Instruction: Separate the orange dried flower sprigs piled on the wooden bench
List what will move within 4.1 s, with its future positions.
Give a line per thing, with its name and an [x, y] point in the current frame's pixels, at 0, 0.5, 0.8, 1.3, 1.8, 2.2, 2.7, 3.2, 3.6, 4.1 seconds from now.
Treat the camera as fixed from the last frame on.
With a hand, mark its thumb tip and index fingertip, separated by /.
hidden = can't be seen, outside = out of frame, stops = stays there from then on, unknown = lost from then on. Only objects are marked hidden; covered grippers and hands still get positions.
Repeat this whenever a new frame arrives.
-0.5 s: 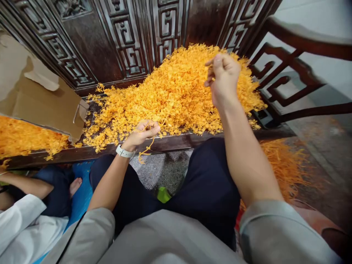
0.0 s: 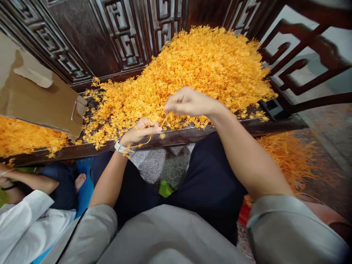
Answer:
orange flower sprig: [153, 131] [150, 126] [147, 124] [149, 126] [160, 129] [162, 128] hidden hidden hidden hidden
left hand: [163, 127]/[150, 134] [156, 122]/[145, 130] [156, 123]/[146, 131] [163, 121]/[151, 129] [166, 123]/[156, 130] [168, 123]/[159, 131] [153, 163]/[168, 128] [167, 147]/[161, 132] unknown
right hand: [165, 98]/[171, 108] [183, 67]/[183, 62] [195, 44]/[186, 68] [158, 99]/[171, 104] [192, 66]/[194, 63] [217, 58]/[224, 37] [316, 209]/[304, 204] [214, 188]/[210, 191] [184, 157]/[183, 156] [122, 114]/[121, 114]

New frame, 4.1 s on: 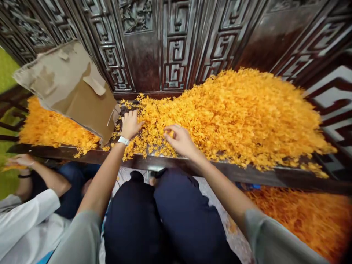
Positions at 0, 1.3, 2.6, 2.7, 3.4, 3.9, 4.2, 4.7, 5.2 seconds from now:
orange flower sprig: hidden [155, 104] [216, 53] [226, 45] [206, 121] [192, 138] [188, 134] [200, 118] [209, 137]
left hand: [143, 121]/[139, 113] [133, 118]/[138, 117] [139, 127]/[138, 121] [137, 129]/[132, 122] [209, 118]/[204, 120] [189, 146]/[188, 139] [186, 137]/[186, 132] [199, 119]/[202, 105] [191, 122]/[192, 127]
right hand: [165, 134]/[163, 132] [152, 95]/[156, 95] unknown

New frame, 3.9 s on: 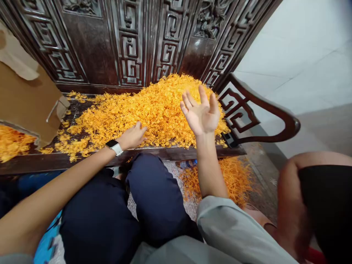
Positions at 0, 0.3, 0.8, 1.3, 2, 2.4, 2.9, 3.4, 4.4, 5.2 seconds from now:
orange flower sprig: [149, 131] [144, 127] [146, 109] [154, 125] [139, 116] [155, 116] [152, 121] [148, 120] [144, 112] [147, 121]
left hand: [146, 138]/[145, 132] [143, 129]/[143, 125] [145, 109]/[147, 99] [142, 114]/[143, 119] [135, 105]/[134, 113] [151, 121]/[144, 124] [153, 117]/[150, 124] [151, 112]/[142, 117] [143, 106]/[142, 113] [144, 121]/[140, 128]
right hand: [209, 98]/[188, 97] [177, 114]/[178, 105] [155, 101]/[157, 98] [168, 132]/[165, 129] [155, 121]/[153, 119] [160, 102]/[160, 114] [165, 107]/[158, 118] [158, 109]/[156, 122] [159, 97]/[157, 102] [163, 114]/[169, 126]

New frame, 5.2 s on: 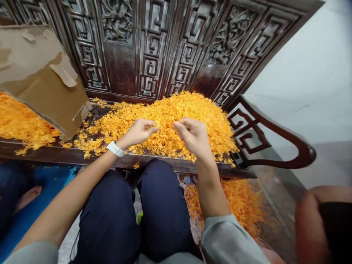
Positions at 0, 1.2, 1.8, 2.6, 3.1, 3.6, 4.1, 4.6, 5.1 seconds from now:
orange flower sprig: [161, 128] [158, 122] [167, 132] [164, 120] [145, 117] [160, 116] [135, 100] [151, 104] [161, 121]
left hand: [159, 128]/[153, 134] [158, 126]/[150, 133] [163, 132]/[158, 139] [166, 117]/[169, 119] [150, 107]/[149, 115] [164, 111]/[166, 115] [136, 97]/[140, 99] [148, 96]/[150, 94] [153, 102]/[156, 93]
right hand: [179, 124]/[182, 135] [199, 114]/[204, 95] [169, 135]/[168, 133] [165, 124]/[167, 126] unknown

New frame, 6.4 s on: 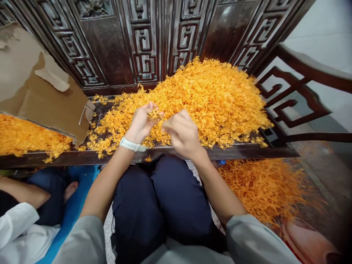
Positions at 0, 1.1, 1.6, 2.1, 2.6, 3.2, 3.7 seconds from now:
orange flower sprig: [155, 114] [145, 100] [132, 105] [134, 108] [121, 98] [136, 113] [138, 99]
left hand: [156, 103]/[154, 107] [154, 104]/[155, 106] [140, 104]/[142, 102] [138, 104]/[134, 103] [133, 99]/[135, 97] [136, 108]/[134, 108] [150, 103]/[149, 105]
right hand: [168, 129]/[163, 135] [153, 123]/[154, 116] [185, 118]/[173, 114] [154, 146]/[157, 155] [156, 120]/[171, 82] [156, 158]/[148, 168] [150, 121]/[154, 112]

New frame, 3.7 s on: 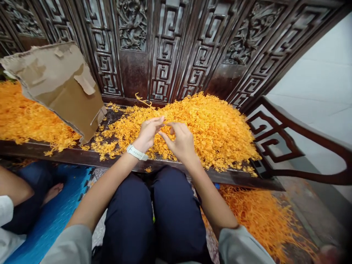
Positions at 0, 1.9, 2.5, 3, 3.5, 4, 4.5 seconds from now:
orange flower sprig: [157, 114] [258, 229] [259, 219] hidden hidden hidden hidden
left hand: [165, 119]/[164, 120] [193, 150]/[189, 150] [179, 143]/[176, 144] [177, 143]/[176, 144] [141, 122]/[140, 122] [129, 129]/[129, 122] [122, 117]/[116, 119]
right hand: [163, 133]/[167, 127] [273, 223]/[259, 226] [246, 211]/[243, 209] unknown

